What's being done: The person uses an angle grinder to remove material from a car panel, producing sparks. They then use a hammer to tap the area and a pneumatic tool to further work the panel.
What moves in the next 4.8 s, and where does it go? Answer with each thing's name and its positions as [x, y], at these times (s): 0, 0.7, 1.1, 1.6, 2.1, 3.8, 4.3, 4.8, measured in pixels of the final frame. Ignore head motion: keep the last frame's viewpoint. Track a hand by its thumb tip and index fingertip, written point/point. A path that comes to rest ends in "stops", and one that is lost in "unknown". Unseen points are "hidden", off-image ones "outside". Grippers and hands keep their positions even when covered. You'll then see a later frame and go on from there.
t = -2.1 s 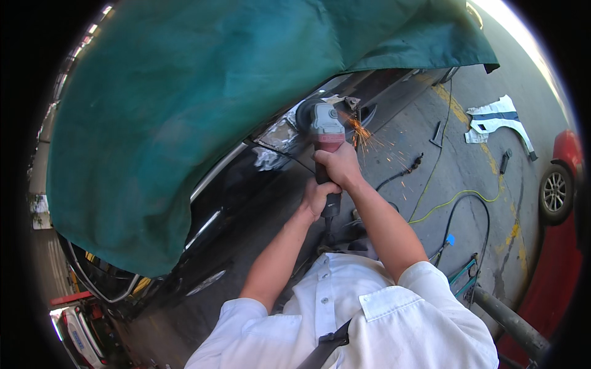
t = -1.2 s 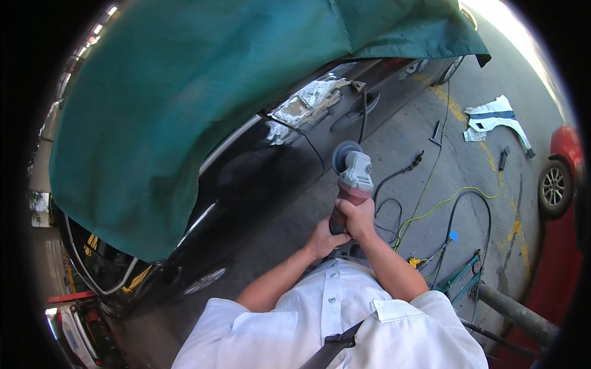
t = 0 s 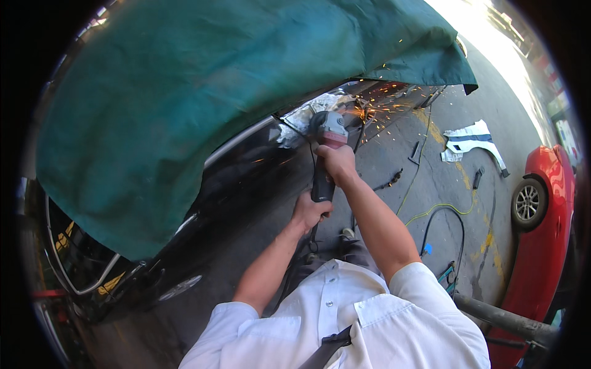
red and grey angle grinder: [331, 143] [328, 141] [329, 137] [346, 160] [387, 235] [445, 191] [432, 193] [431, 196]
left hand: [332, 207]/[328, 201] [330, 201]/[328, 197] [330, 196]/[327, 194] [340, 220]/[336, 212] [332, 277]/[336, 252] [379, 106]/[384, 93] unknown
right hand: [318, 150]/[323, 156] [316, 144]/[323, 151] [315, 140]/[322, 145] [333, 160]/[339, 167] [368, 226]/[368, 230] [440, 203]/[446, 205] [427, 204]/[433, 206] [410, 165]/[410, 162]

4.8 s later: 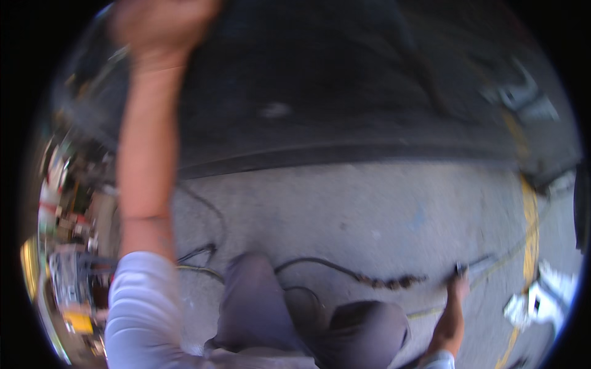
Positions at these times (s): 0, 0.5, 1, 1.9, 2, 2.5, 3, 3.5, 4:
red and grey angle grinder: [427, 358] [421, 361] [415, 364] stops
metal body hammer: [464, 268] [346, 346] hidden hidden hidden hidden hidden hidden hidden
left hand: outside [263, 236]/[314, 87] unknown
right hand: [457, 275]/[462, 269] [397, 319]/[403, 309] unknown

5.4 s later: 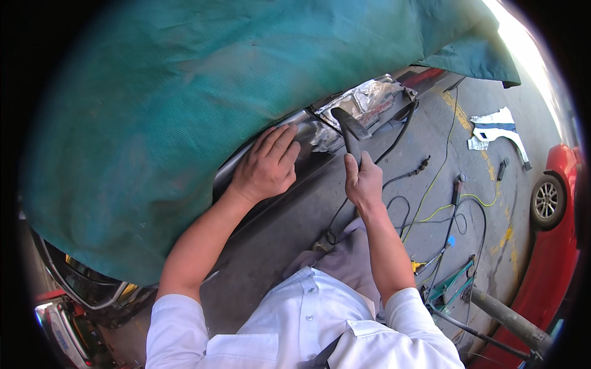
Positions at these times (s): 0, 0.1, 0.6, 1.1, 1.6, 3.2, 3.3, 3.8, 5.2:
metal body hammer: [352, 141] [360, 150] [353, 133] [364, 165] [370, 175] [352, 152] [353, 150] [380, 157] [393, 132]
left hand: [290, 162]/[295, 143] [290, 162]/[296, 143] [290, 161]/[295, 143] [288, 163]/[295, 142] [311, 175]/[316, 133] [305, 171]/[314, 145] [305, 171]/[313, 145] [338, 146]/[340, 106] [315, 174]/[317, 135]
right hand: [345, 155]/[353, 163] [347, 159]/[353, 158] [342, 150]/[354, 156] [356, 179]/[358, 187] [362, 188]/[358, 200] [350, 163]/[351, 172] [350, 162]/[351, 170] [373, 167]/[369, 178] [388, 145]/[382, 161]

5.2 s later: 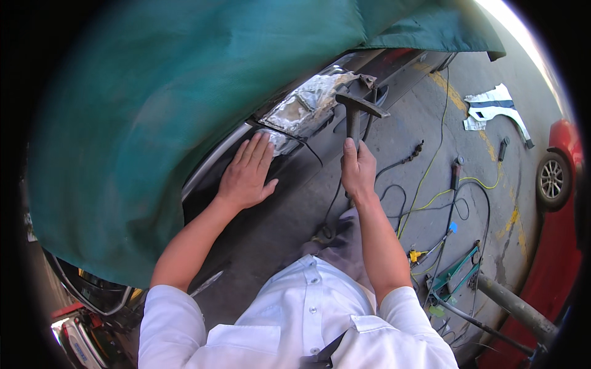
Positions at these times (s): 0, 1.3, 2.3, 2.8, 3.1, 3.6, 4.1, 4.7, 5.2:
metal body hammer: [354, 125] [335, 131] [399, 260] [416, 314] [411, 317] [401, 322] [407, 297] hidden hidden
slide-hammer dent puller with blue grip: [426, 256] [426, 256] [426, 256] [426, 256] [426, 256] [426, 256] [426, 256] [426, 256] [438, 255]
left hand: [277, 178]/[272, 140] [266, 181]/[262, 151] [287, 178]/[292, 155] [308, 261]/[295, 243] [296, 185]/[280, 158] [311, 212]/[322, 193] [362, 247]/[366, 233] [399, 228]/[402, 219] [405, 231]/[409, 221]
right hand: [347, 139]/[347, 156] [328, 153]/[334, 167] [390, 266]/[384, 275] [422, 303]/[421, 306] [417, 307]/[416, 310] [409, 313]/[407, 315] [404, 299]/[401, 300] [401, 277]/[405, 280] [412, 274]/[420, 272]

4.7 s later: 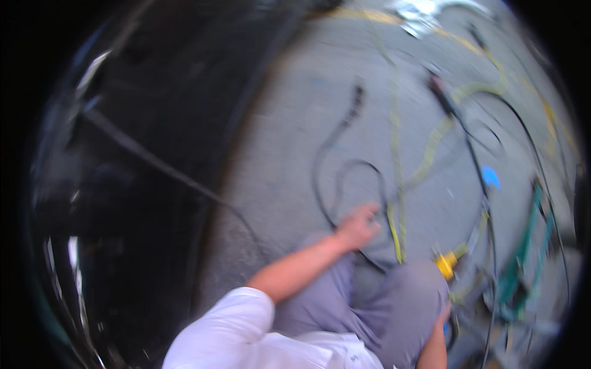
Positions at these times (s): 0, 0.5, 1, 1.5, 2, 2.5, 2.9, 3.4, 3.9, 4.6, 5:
slide-hammer dent puller with blue grip: [462, 251] [481, 238] hidden hidden hidden hidden hidden hidden hidden hidden hidden
left hand: [377, 227]/[375, 207] [394, 227]/[392, 205] [520, 173]/[551, 212] unknown
right hand: [437, 296]/[447, 295] [453, 285]/[465, 275] outside unknown

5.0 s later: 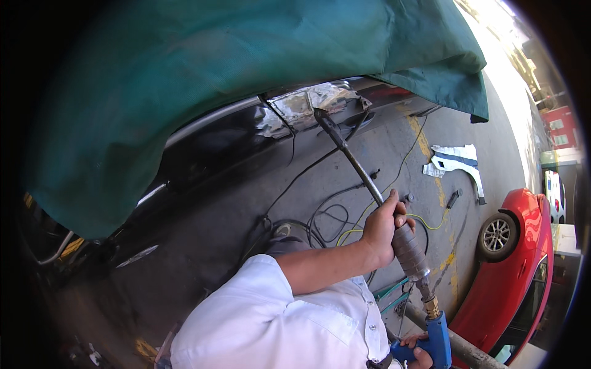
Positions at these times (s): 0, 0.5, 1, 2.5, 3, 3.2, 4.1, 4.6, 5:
slide-hammer dent puller with blue grip: [408, 251] [403, 248] [401, 244] [386, 257] [391, 259] [389, 257] [403, 244] [387, 263] [386, 256]
left hand: [392, 189]/[399, 210] [385, 175]/[390, 203] [381, 173]/[387, 200] [366, 184]/[369, 217] [376, 190]/[378, 219] [372, 190]/[375, 218] [385, 185]/[392, 207] [371, 195]/[373, 227] [369, 185]/[373, 218]
right hand: [416, 351]/[417, 334] [416, 350]/[419, 332] [417, 348]/[421, 329] [408, 342]/[416, 337] [408, 350]/[427, 332] [404, 354]/[422, 336] [417, 350]/[416, 333] [396, 352]/[407, 338] [397, 351]/[410, 335]

